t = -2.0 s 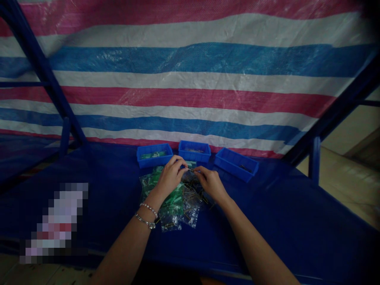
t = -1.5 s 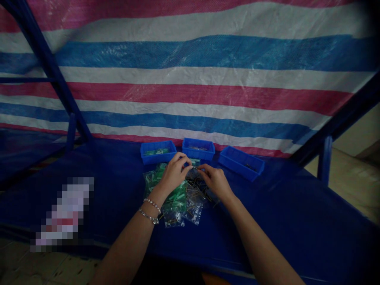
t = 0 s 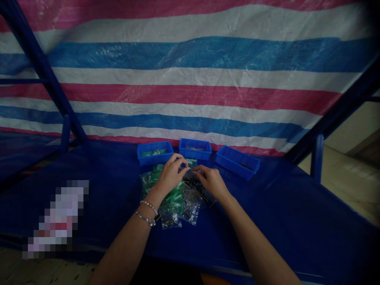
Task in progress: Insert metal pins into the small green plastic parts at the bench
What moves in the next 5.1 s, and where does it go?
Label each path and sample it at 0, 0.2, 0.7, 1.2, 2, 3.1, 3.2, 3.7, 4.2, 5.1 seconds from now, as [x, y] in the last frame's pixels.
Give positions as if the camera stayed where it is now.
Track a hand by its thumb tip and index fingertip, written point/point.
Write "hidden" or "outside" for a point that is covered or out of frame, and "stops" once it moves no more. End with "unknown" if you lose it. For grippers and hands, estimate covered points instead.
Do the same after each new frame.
left hand: [188, 168]/[189, 168] [188, 168]/[189, 168] [187, 168]/[188, 168] [187, 168]/[188, 168] [188, 166]/[189, 167] [187, 168]/[187, 164] [187, 168]/[187, 164] [186, 170]/[188, 168] [188, 177]/[193, 174] [192, 170]/[192, 170]
right hand: [195, 173]/[193, 171] [195, 173]/[193, 171] [195, 172]/[195, 170] [196, 170]/[195, 169] [195, 170]/[195, 169] [232, 158]/[231, 158] [217, 165]/[215, 166] [205, 186]/[201, 183] [197, 180]/[194, 178] [195, 172]/[194, 171]

